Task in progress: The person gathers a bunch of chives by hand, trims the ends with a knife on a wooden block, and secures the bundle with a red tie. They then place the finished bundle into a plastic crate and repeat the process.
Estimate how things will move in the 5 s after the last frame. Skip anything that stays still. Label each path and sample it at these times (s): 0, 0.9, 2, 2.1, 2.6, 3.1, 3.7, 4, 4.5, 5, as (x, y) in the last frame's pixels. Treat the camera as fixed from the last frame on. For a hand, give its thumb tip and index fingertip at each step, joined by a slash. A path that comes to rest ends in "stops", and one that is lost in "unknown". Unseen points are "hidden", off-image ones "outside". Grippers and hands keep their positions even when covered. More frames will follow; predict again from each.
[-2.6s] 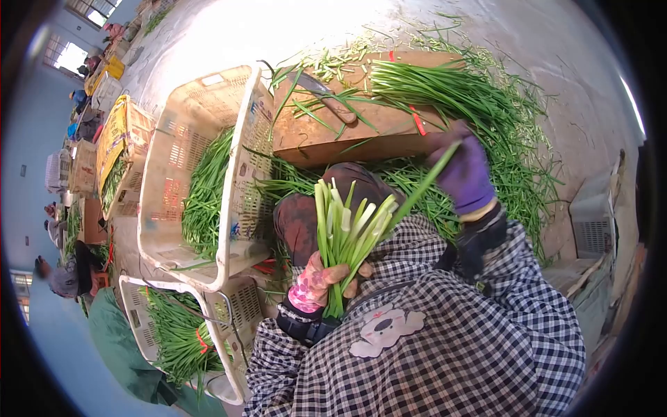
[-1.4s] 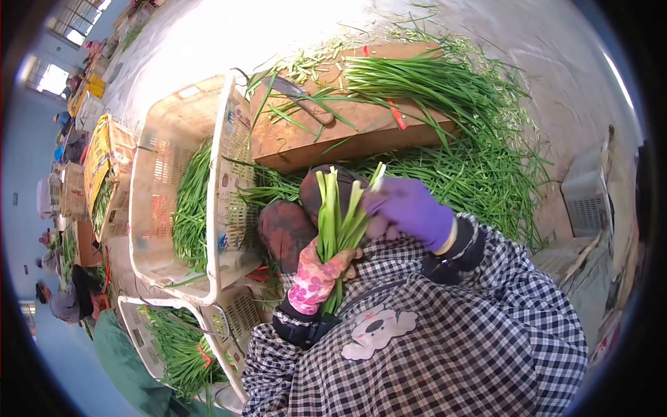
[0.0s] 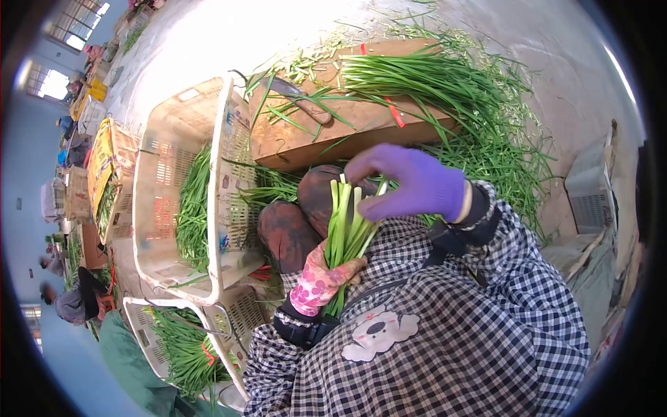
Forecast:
bunch of trimmed chives: (345, 238) (342, 242) (312, 230) (296, 229) (329, 232) (295, 233) (329, 234) (339, 238) (350, 252) (330, 242)
left hand: (362, 261)/(359, 241) (346, 250)/(357, 241) (312, 241)/(320, 233) (305, 244)/(311, 236) (341, 256)/(338, 237) (309, 253)/(308, 240) (341, 257)/(339, 240) (347, 262)/(350, 250) (343, 278)/(358, 263) (334, 265)/(343, 257)
right hand: (370, 205)/(363, 171) (347, 227)/(342, 200) (477, 129)/(475, 129) (498, 161)/(501, 159) (353, 198)/(341, 172) (495, 154)/(497, 151) (360, 196)/(352, 184) (355, 205)/(338, 188) (432, 131)/(427, 136) (443, 183)/(433, 160)

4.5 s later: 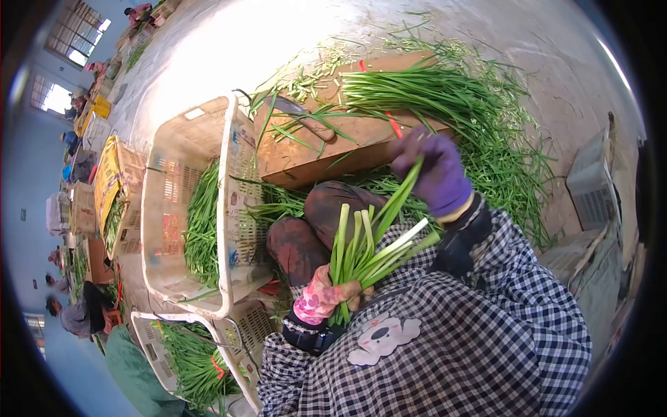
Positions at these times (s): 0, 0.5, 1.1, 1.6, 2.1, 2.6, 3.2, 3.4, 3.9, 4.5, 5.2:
bunch of trimmed chives: (357, 261) (339, 252) (363, 252) (318, 241) (273, 248) (341, 245) (333, 275) (324, 283) (213, 2) (388, 95) hidden
left hand: (352, 285)/(365, 271) (343, 273)/(351, 266) (364, 274)/(372, 263) (328, 263)/(331, 251) (292, 259)/(297, 258) (312, 259)/(316, 236) (325, 224)/(323, 209) (314, 226)/(312, 211) unknown
right hand: (429, 143)/(424, 148) (442, 191)/(432, 170) (386, 204)/(384, 204) (465, 167)/(462, 156) (474, 152)/(478, 148) (325, 242)/(313, 246) (305, 253)/(266, 208) (294, 256)/(253, 209) (308, 49)/(303, 16) (411, 100)/(406, 91) (324, 131)/(321, 117)

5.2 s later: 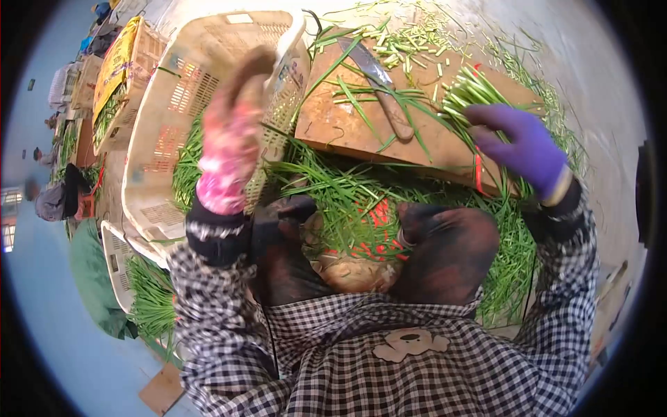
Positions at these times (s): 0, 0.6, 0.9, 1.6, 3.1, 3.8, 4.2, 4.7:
handful of loose chive leaves: (328, 186) (315, 153) (312, 161) (598, 191) (533, 288) hidden hidden hidden
few chive stalks: hidden hidden hidden hidden hidden (545, 311) (549, 332) (514, 338)
left hand: (276, 80)/(273, 46) (225, 150)/(246, 138) (202, 156)/(226, 139) (265, 132)/(279, 118) (504, 324)/(517, 285) (542, 348)/(550, 333) (534, 354)/(542, 330) (519, 355)/(517, 333)
right hand: (476, 140)/(471, 117) (312, 187)/(323, 171) (326, 182)/(332, 174) (575, 228)/(572, 205) (557, 295)/(556, 280) (556, 294)/(552, 282) (540, 315)/(552, 295) (503, 349)/(499, 329)

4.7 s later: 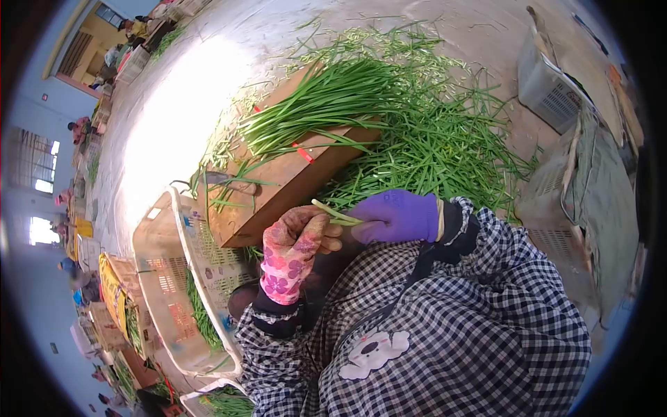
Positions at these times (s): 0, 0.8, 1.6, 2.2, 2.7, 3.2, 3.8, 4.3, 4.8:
few chive stalks: (342, 217) (335, 218) (284, 216) (315, 97) hidden hidden hidden hidden hidden
left hand: (319, 218)/(323, 211) (275, 226)/(278, 216) (265, 221)/(264, 210) (197, 249)/(193, 243) (246, 124)/(236, 111) (280, 125)/(268, 114) (175, 267)/(157, 261) (210, 238)/(195, 237) (201, 245)/(195, 244)
right hand: (360, 233)/(350, 225) (403, 217)/(404, 209) (301, 229)/(300, 221) (328, 111)/(326, 102) (267, 123)/(272, 118) (284, 117)/(280, 113) (217, 206)/(214, 202) (240, 207)/(241, 203) (206, 205)/(208, 202)

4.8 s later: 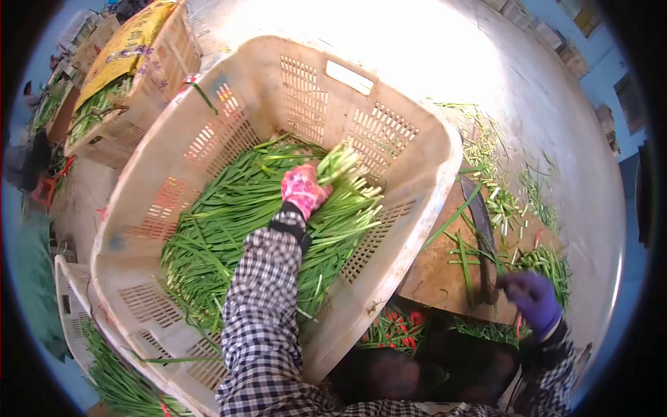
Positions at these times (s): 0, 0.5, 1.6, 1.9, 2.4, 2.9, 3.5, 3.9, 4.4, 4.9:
knife with wooden handle: (484, 238) (484, 238) (480, 236) (479, 235) (465, 219) (460, 266) (456, 279) (464, 238) (460, 233) (456, 227)
bunch of long leafy chives: (297, 196) (259, 245) (444, 300) (427, 271) (378, 304) (373, 299) (372, 300) (515, 369) (544, 368) (567, 338)
left hand: (330, 189)/(319, 168) (303, 234)/(280, 209) (477, 302)/(463, 236) (467, 288)/(457, 233) (445, 290)/(437, 272) (446, 295)/(437, 271) (443, 293)/(432, 269) (576, 342)/(583, 241) unknown
right hand: (508, 294)/(504, 283) (275, 252)/(296, 175) (537, 267)/(542, 249) (526, 281)/(529, 256) (508, 280)/(501, 265) (501, 326)/(502, 310) (490, 319)/(493, 308) (520, 301)/(529, 280) outside/(509, 410) unknown

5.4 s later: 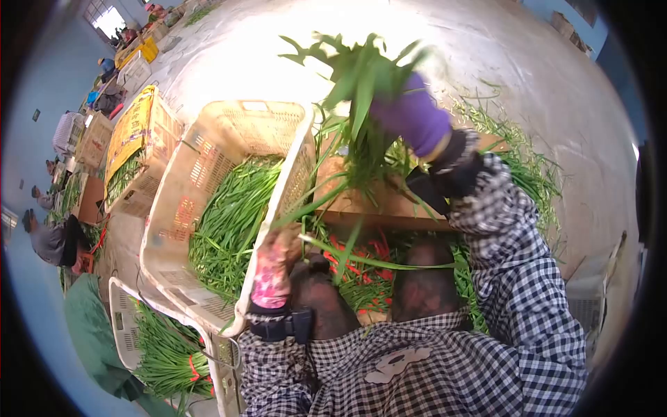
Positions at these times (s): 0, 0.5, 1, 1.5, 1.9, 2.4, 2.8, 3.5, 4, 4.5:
bunch of long leafy chives: (367, 109) (337, 108) (244, 195) (339, 240) (446, 275) (392, 242) (406, 247) (412, 209) (397, 221) (383, 232)
left hand: (301, 237)/(290, 223) (357, 186)/(297, 137) (217, 186)/(220, 147) (221, 241)/(237, 216) (384, 274)/(393, 250) (318, 226)/(325, 204) (324, 213)/(327, 228) (324, 170)/(346, 178) unknown
right hand: (351, 107)/(343, 86) (325, 91)/(307, 74) (408, 216)/(412, 167) (463, 246)/(462, 227) (506, 297)/(505, 228) (538, 248)/(535, 250) (500, 310)/(496, 277) (459, 285)/(454, 245) (488, 312)/(486, 284) (473, 285)/(471, 271)

